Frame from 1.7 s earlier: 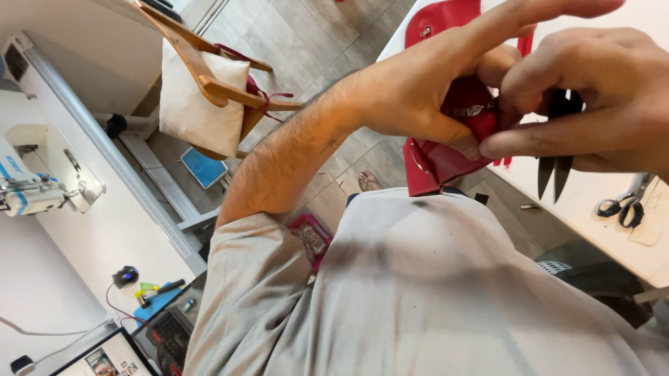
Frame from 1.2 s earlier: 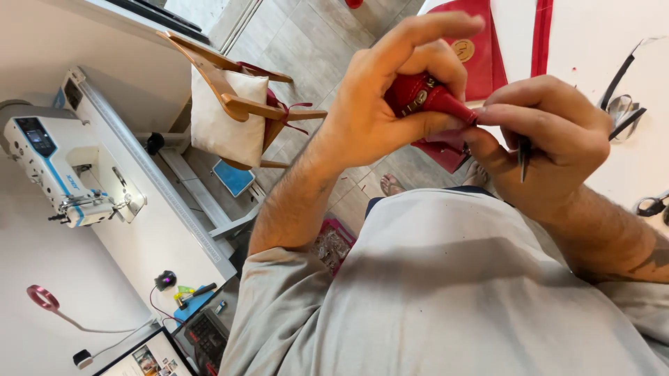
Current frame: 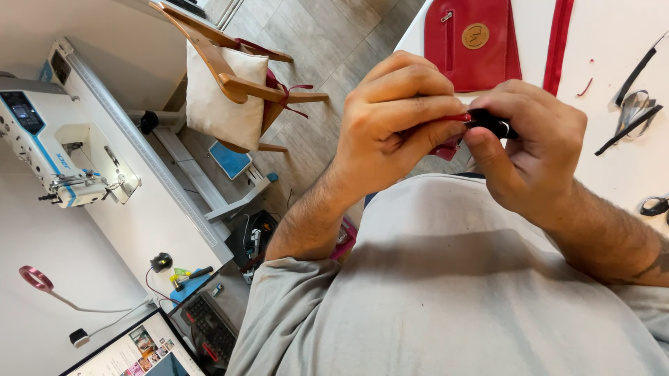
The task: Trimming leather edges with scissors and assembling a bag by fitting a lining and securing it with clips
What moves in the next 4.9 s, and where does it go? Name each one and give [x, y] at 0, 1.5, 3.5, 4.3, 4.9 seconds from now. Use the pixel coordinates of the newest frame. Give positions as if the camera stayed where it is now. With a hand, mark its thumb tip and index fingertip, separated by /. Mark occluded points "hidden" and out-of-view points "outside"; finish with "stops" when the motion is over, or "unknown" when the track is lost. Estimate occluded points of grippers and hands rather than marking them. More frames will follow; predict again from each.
red leather zippered gusset loop with black lining: [447, 141] [497, 158] [635, 64] outside outside
red leather panel with zip pocket and round logo: [468, 44] [468, 44] [468, 44] outside outside
small black thread snips: [491, 123] [516, 136] [663, 102] stops
left hand: [465, 113]/[465, 107] [491, 128]/[486, 125] [469, 65]/[466, 45] [513, 19]/outside outside
right hand: [474, 133]/[471, 107] [511, 129]/[498, 127] outside [505, 94]/[542, 41] outside

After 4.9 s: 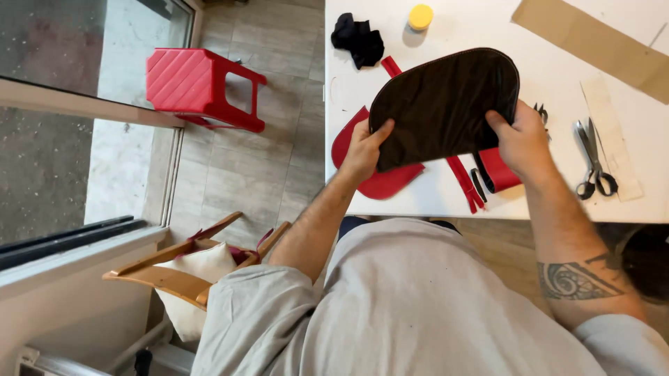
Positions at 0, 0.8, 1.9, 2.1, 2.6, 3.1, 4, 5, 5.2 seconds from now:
red leather panel with zip pocket and round logo: [444, 107] [474, 123] [447, 124] [451, 135] [465, 157] [468, 159] [474, 159] [469, 174] [470, 176]
left hand: [392, 120]/[398, 126] [495, 134]/[468, 61] [461, 120]/[428, 77] [446, 148]/[447, 76] [452, 153]/[449, 127] [439, 145]/[440, 138] [444, 144]/[448, 137] [468, 153]/[466, 148] [466, 157]/[468, 148]
right hand: [490, 112]/[490, 107] [488, 142]/[491, 136] [494, 148]/[497, 143] [505, 148]/[506, 137] [523, 146]/[526, 134] [531, 143]/[530, 136] [539, 146]/[537, 141] [476, 144]/[479, 142] [481, 142]/[482, 142]

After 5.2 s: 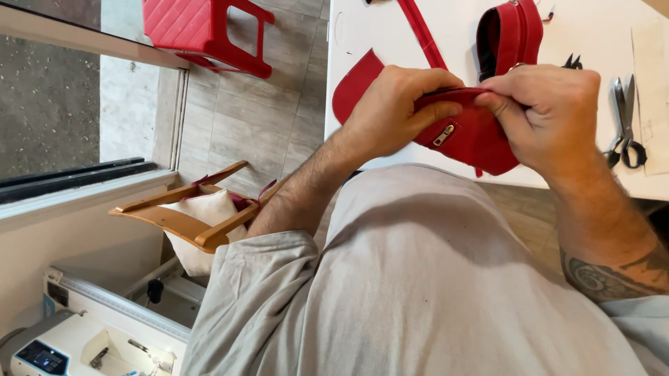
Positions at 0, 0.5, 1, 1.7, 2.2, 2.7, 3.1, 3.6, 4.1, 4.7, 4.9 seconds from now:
red leather panel with zip pocket and round logo: [465, 131] [480, 108] [484, 111] [481, 112] [467, 120] [456, 122] [456, 120] [454, 128] [448, 129] [494, 139] [491, 130]
small black thread snips: [573, 63] [573, 63] [573, 63] [573, 63] [573, 63] [573, 63] [573, 63] [573, 63] [573, 63] [575, 120] [624, 123]
left hand: [458, 105]/[462, 95] [438, 74]/[439, 60] [440, 67]/[448, 56] [444, 68]/[452, 58] [447, 67]/[453, 61] [443, 75]/[449, 66] [431, 75]/[444, 62] [434, 74]/[444, 72] [432, 77]/[437, 81] [470, 86]/[485, 86] [480, 75]/[488, 76]
right hand: [478, 88]/[480, 89] [532, 75]/[531, 76] [541, 93]/[539, 90] [534, 93]/[530, 95] [487, 69]/[497, 56] [484, 69]/[490, 70] [489, 73]/[493, 74] [483, 90]/[486, 89] [563, 104]/[572, 99] [563, 109]/[569, 116] [626, 139]/[628, 135]

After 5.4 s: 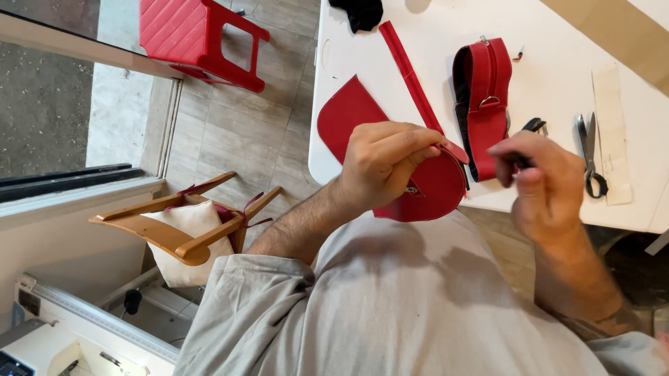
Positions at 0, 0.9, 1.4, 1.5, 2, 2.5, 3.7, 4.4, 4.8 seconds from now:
red leather panel with zip pocket and round logo: [426, 186] [367, 161] [372, 156] [372, 155] [377, 158] [375, 157] [492, 143] [440, 168] [396, 139]
small black thread snips: [516, 161] [460, 180] [464, 177] [463, 176] [472, 178] [467, 178] [545, 147] [541, 153] [541, 153]
left hand: [435, 140]/[451, 147] [427, 170]/[430, 167] [431, 165]/[436, 161] [431, 163]/[437, 160] [435, 166]/[438, 164] [435, 165]/[438, 164] [408, 133]/[413, 124] [391, 160]/[391, 139] [379, 123]/[382, 102]
right hand: [529, 172]/[492, 153] [444, 184]/[452, 169] [449, 183]/[455, 164] [450, 181]/[454, 164] [458, 184]/[460, 166] [448, 183]/[456, 167] [539, 153]/[551, 148] [426, 164]/[426, 154] [498, 99]/[519, 91]

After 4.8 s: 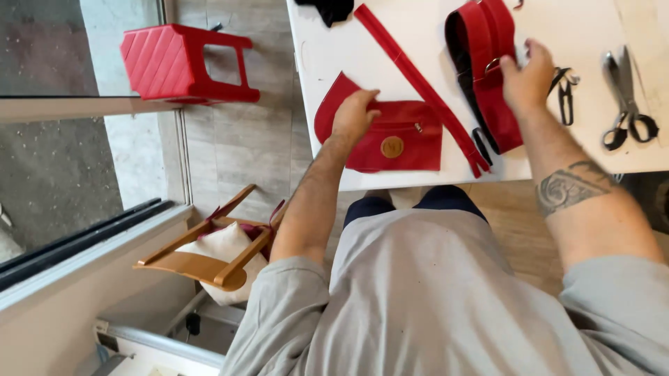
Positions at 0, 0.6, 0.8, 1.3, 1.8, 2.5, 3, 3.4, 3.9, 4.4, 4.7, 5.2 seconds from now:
red leather zippered gusset loop with black lining: [486, 73] [494, 66] [449, 71] [435, 123] [470, 132] [439, 192] [410, 157] [432, 100] [488, 86] [489, 87] [490, 85] [502, 106]
red leather panel with zip pocket and round logo: [395, 136] [392, 156] stops
left hand: [378, 112]/[376, 89] [345, 157]/[337, 138] [372, 128]/[371, 67] [422, 123]/[438, 90] [449, 212]/[414, 106] [389, 171]/[373, 183] [391, 124]/[371, 138] [389, 129]/[371, 125] [397, 131]/[397, 111] [390, 109]/[398, 107] [392, 107]/[373, 82] [386, 118]/[386, 120]
right hand: [506, 55]/[529, 39] [524, 57]/[519, 38] [480, 108]/[490, 88] [479, 149]/[545, 117] [498, 130]/[490, 87] [465, 179]/[451, 175] [446, 138]/[432, 134] [441, 85]/[441, 75] [589, 15]/[576, 17] [599, 40]/[580, 44] [568, 67]/[567, 64] [617, 57]/[595, 70]

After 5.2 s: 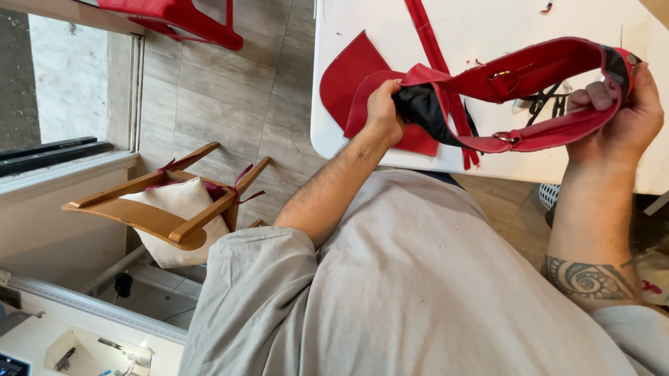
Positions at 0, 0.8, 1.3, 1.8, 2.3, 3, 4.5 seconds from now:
red leather zippered gusset loop with black lining: [517, 96] [506, 113] [417, 174] [402, 122] [404, 116] [406, 107] [410, 113]
left hand: [401, 86]/[402, 87] [378, 101]/[397, 107] [404, 147]/[420, 128] [385, 131]/[388, 107] [393, 116]/[393, 105] [395, 108]/[389, 113] [403, 80]/[401, 77]
right hand: [641, 65]/[618, 74] [633, 74]/[617, 90] [420, 151]/[409, 152] [426, 118]/[424, 110] [423, 115]/[422, 105] [413, 110]/[413, 107] [417, 82]/[421, 77]

